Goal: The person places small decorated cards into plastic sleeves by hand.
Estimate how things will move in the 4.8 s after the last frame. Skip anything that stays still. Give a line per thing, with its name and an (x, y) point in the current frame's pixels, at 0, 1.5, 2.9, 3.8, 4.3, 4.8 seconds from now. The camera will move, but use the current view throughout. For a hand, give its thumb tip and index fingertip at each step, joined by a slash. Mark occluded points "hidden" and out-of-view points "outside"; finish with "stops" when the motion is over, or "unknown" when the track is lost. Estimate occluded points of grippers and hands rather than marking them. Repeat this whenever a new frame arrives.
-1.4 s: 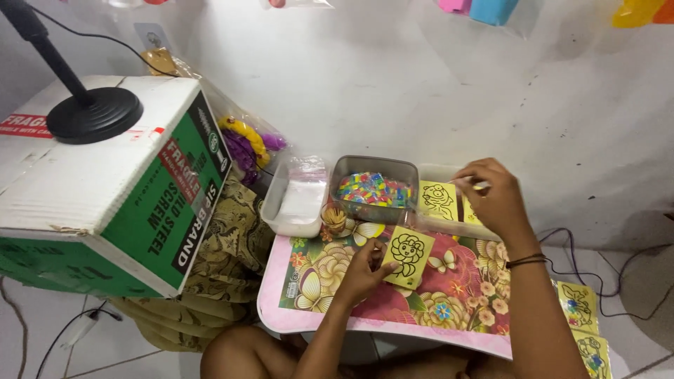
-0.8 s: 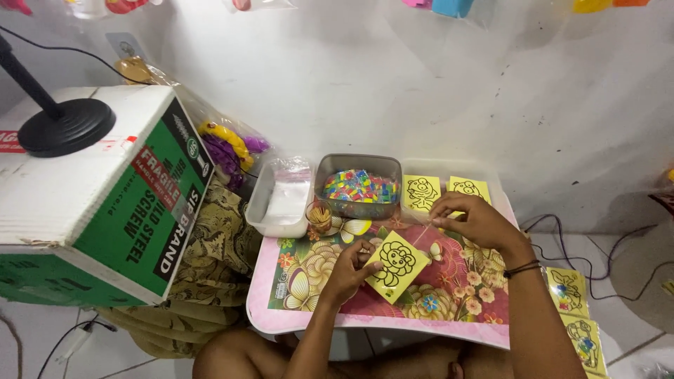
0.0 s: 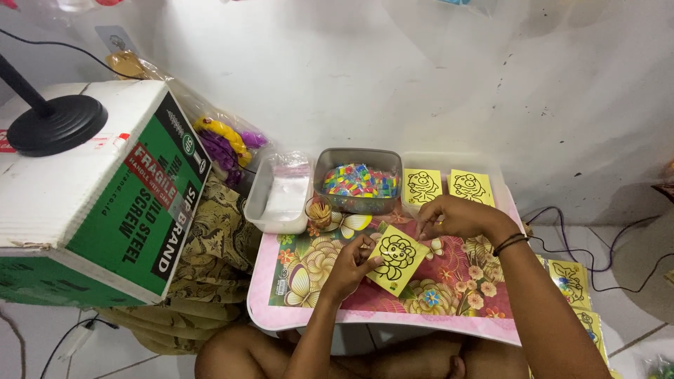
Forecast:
right hand: (425, 240)/(418, 238) (413, 233)/(410, 233) (415, 206)/(407, 196) (376, 164)/(355, 157) (371, 167)/(366, 167) (410, 179)/(412, 173)

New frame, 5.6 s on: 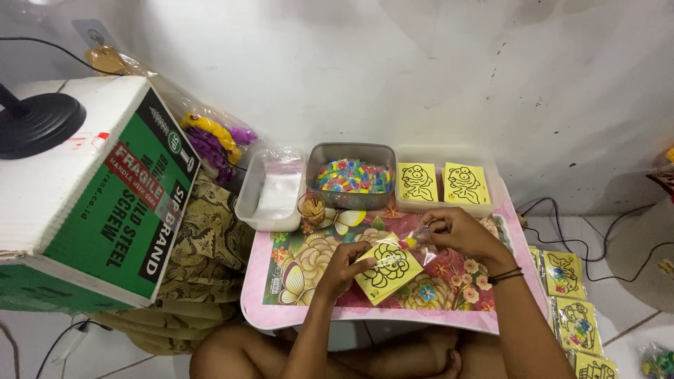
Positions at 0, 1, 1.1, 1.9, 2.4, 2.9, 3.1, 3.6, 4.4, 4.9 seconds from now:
yellow flower card in clear plastic sleeve: (388, 268) (389, 257) (388, 253) (386, 255) (390, 257) (385, 239) (377, 224) (380, 237) stops
small multicolored packet: (415, 238) (399, 250) (398, 248) (396, 253) (387, 253) (378, 235) (369, 226) (375, 241) stops
left hand: (376, 263)/(373, 267) (367, 238)/(377, 224) (368, 240)/(376, 229) (377, 250)/(378, 257) (373, 251)/(368, 269) (365, 235)/(368, 234) (364, 237)/(358, 227) (379, 257)/(379, 249) (373, 248)/(374, 251) (374, 248)/(375, 250)
right hand: (425, 240)/(416, 230) (410, 255)/(412, 246) (410, 252)/(412, 245) (399, 254)/(397, 248) (397, 251)/(400, 245) (458, 204)/(422, 209) (449, 213)/(408, 216) (399, 253)/(396, 251) (399, 255)/(396, 246) (398, 259)/(391, 241)

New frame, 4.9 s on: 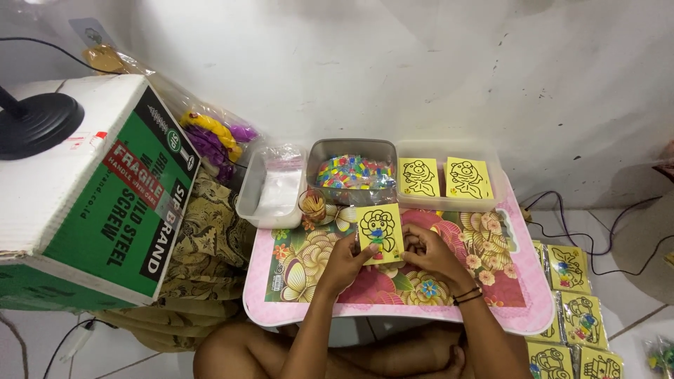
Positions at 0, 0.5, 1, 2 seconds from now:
left hand: (375, 245)/(376, 247) (376, 245)/(375, 245) (375, 242)/(376, 243) (386, 256)/(381, 254)
right hand: (400, 256)/(393, 238) (398, 257)/(394, 234) (398, 257)/(395, 235) (396, 257)/(412, 200)

